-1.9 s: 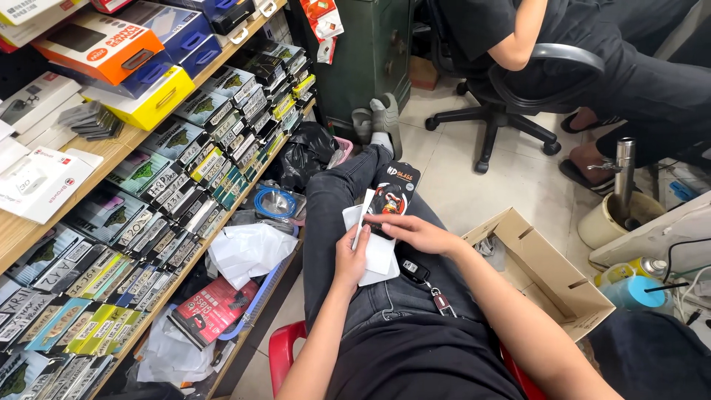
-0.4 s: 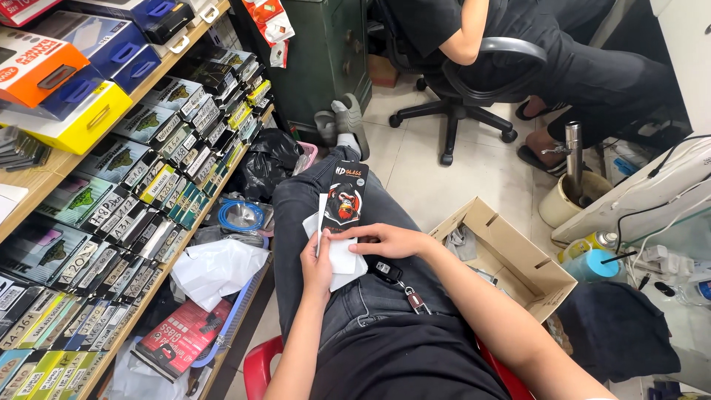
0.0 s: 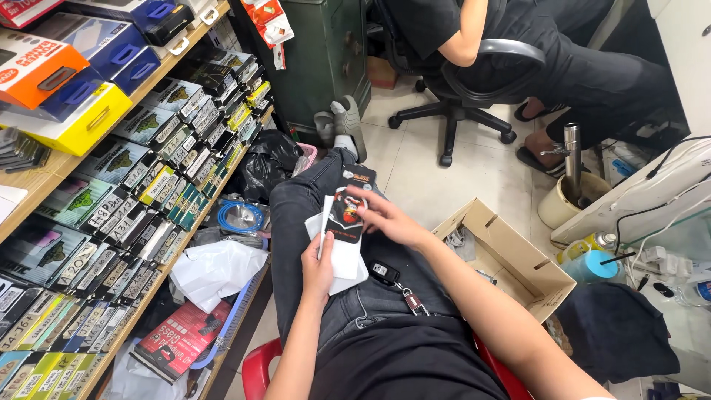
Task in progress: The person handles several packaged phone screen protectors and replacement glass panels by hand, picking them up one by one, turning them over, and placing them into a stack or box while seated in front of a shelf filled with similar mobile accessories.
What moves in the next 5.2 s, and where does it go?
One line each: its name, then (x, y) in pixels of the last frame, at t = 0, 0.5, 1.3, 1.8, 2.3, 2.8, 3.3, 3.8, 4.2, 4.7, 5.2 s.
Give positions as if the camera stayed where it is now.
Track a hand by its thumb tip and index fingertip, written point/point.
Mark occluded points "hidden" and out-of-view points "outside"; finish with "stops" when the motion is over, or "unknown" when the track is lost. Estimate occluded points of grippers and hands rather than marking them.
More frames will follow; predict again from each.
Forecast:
right hand: (360, 210)/(348, 188) (346, 238)/(329, 227) (349, 234)/(331, 224) (369, 194)/(369, 166) (346, 251)/(331, 247) (366, 196)/(366, 164) (347, 237)/(329, 228) (358, 200)/(359, 168) (346, 234)/(329, 227) (365, 196)/(368, 167) (351, 238)/(338, 245)

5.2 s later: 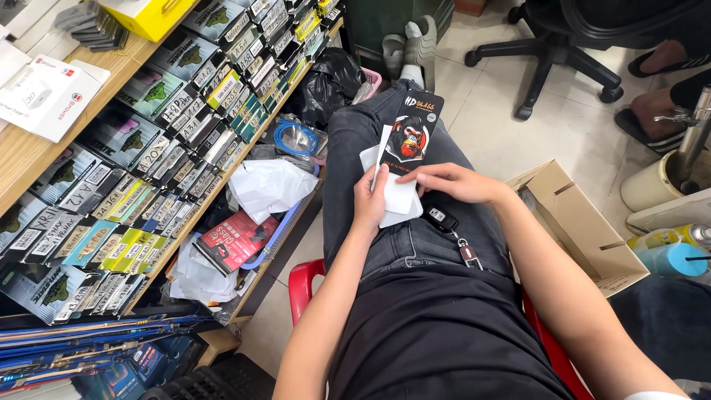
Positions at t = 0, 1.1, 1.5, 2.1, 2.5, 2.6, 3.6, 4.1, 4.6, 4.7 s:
black HD Glass screen protector: (411, 133) (430, 138) (429, 147) (428, 142) (419, 139) (415, 132) hidden hidden (431, 133) (435, 130)
left hand: (387, 163)/(399, 168) (400, 169)/(410, 170) (404, 171)/(413, 173) (398, 170)/(408, 170) (393, 166)/(403, 167) (388, 164)/(397, 164) (394, 190)/(395, 193) outside (327, 219)/(327, 218) (360, 197)/(363, 191)
right hand: (417, 178)/(400, 183) (422, 158)/(405, 146) (452, 128)/(457, 96) (424, 153)/(410, 134) (422, 161)/(410, 135) (410, 181)/(393, 166) unknown

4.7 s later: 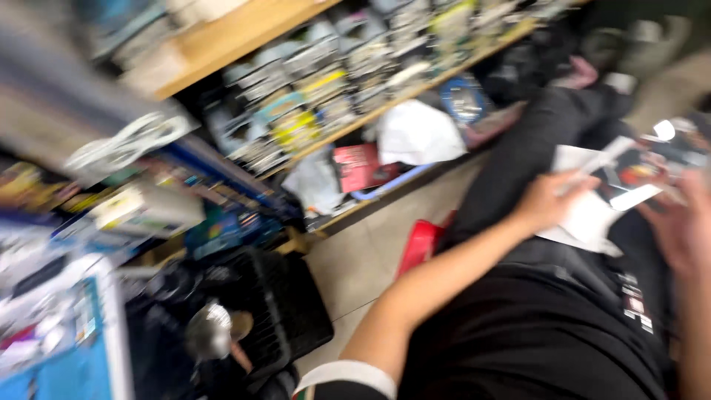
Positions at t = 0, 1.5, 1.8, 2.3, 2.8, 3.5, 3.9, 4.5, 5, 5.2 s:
black HD Glass screen protector: (655, 164) outside outside outside outside hidden hidden hidden hidden hidden
white paper sleeve: (594, 191) (605, 214) (606, 215) (615, 213) (614, 212) (613, 210) (629, 203) outside hidden hidden
stack of white sleeved screen protectors: (580, 218) (580, 218) (580, 218) (580, 218) (580, 218) (580, 218) (595, 207) (618, 207) stops
left hand: (524, 193)/(528, 188) (603, 195)/(598, 200) (605, 192)/(602, 197) (618, 195)/(614, 196) (614, 200)/(615, 201) (617, 196)/(615, 192) (604, 194)/(605, 199) (614, 195)/(621, 194) (606, 200)/(620, 191) (594, 202)/(614, 184)
right hand: (661, 184)/(693, 157) (703, 184)/outside (694, 188)/(701, 184) (679, 189)/(702, 171) (679, 196)/outside (655, 197)/(681, 177) (676, 192)/(685, 178) outside (655, 383)/(662, 390) outside

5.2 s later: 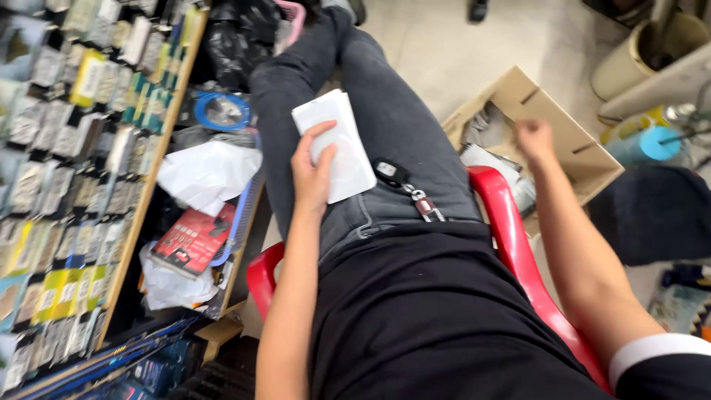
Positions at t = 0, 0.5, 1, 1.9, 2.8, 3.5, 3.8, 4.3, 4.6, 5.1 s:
black HD Glass screen protector: hidden hidden hidden hidden hidden (371, 57) (428, 28) (355, 98) (335, 99) (343, 98)
white paper sleeve: (337, 144) (341, 144) (343, 112) (342, 130) (345, 132) (341, 125) (332, 119) (319, 130) (306, 126) (310, 123)
stack of white sleeved screen protectors: (334, 150) (304, 173) (301, 213) stops
left hand: (333, 146)/(332, 122) (342, 142)/(317, 115) (350, 143)/(345, 137) (337, 142)/(346, 159) (339, 142)/(345, 163) (331, 139)/(343, 149) (319, 139)/(329, 133) (329, 140)/(341, 148) (315, 139)/(326, 138) (319, 139)/(327, 134)
right hand: (516, 125)/(515, 128) (340, 86)/(342, 70) (371, 60)/(366, 65) (361, 85)/(362, 88) (365, 80)/(368, 82) (373, 59)/(377, 64) (457, 12)/(448, 15) (372, 67)/(376, 61) (347, 103)/(329, 72) (361, 83)/(346, 56)

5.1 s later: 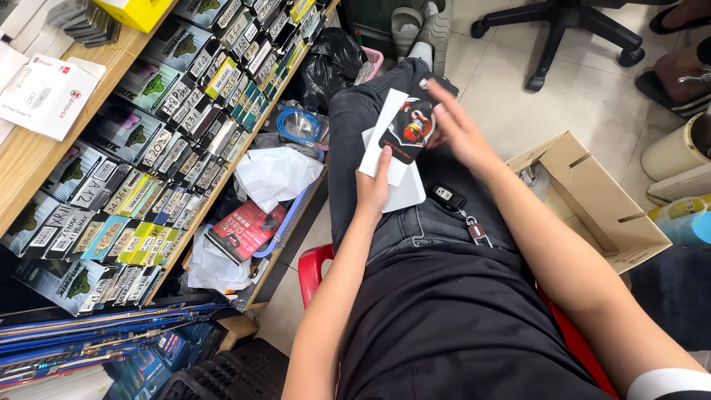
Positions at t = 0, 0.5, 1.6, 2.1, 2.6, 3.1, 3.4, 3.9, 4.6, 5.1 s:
black HD Glass screen protector: (418, 121) (421, 116) (419, 126) (403, 114) (413, 119) (405, 113) (416, 121) (422, 117) (423, 118) (417, 122)
right hand: (437, 111)/(428, 89) (400, 154)/(382, 140) (434, 110)/(440, 77) (403, 172)/(387, 165) (432, 119)/(440, 78) (407, 162)/(391, 155) (437, 112)/(441, 79) (403, 162)/(384, 140) (401, 163)/(383, 143) (428, 123)/(428, 87)

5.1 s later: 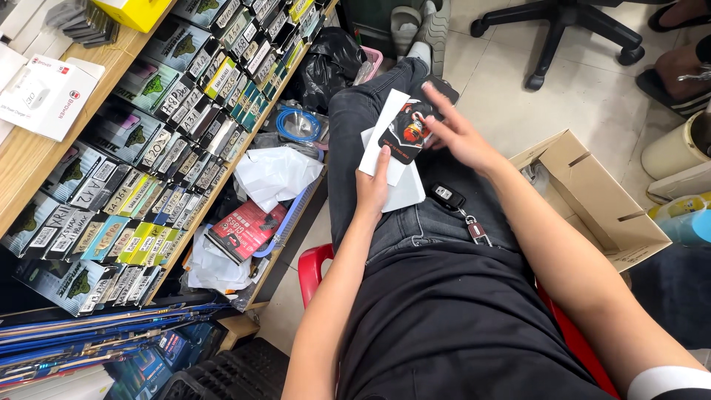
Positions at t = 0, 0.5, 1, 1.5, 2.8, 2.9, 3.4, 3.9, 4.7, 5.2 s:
left hand: (390, 151)/(394, 149) (384, 148)/(381, 141) (389, 152)/(389, 146) (386, 150)/(386, 144) (399, 150)/(408, 160) stops
right hand: (428, 122)/(428, 86) (403, 169)/(389, 159) (434, 116)/(441, 79) (411, 145)/(395, 129) (420, 126)/(414, 95) (415, 138)/(403, 115) (419, 126)/(408, 104) (428, 117)/(431, 79) (425, 123)/(421, 90) (432, 112)/(432, 79)

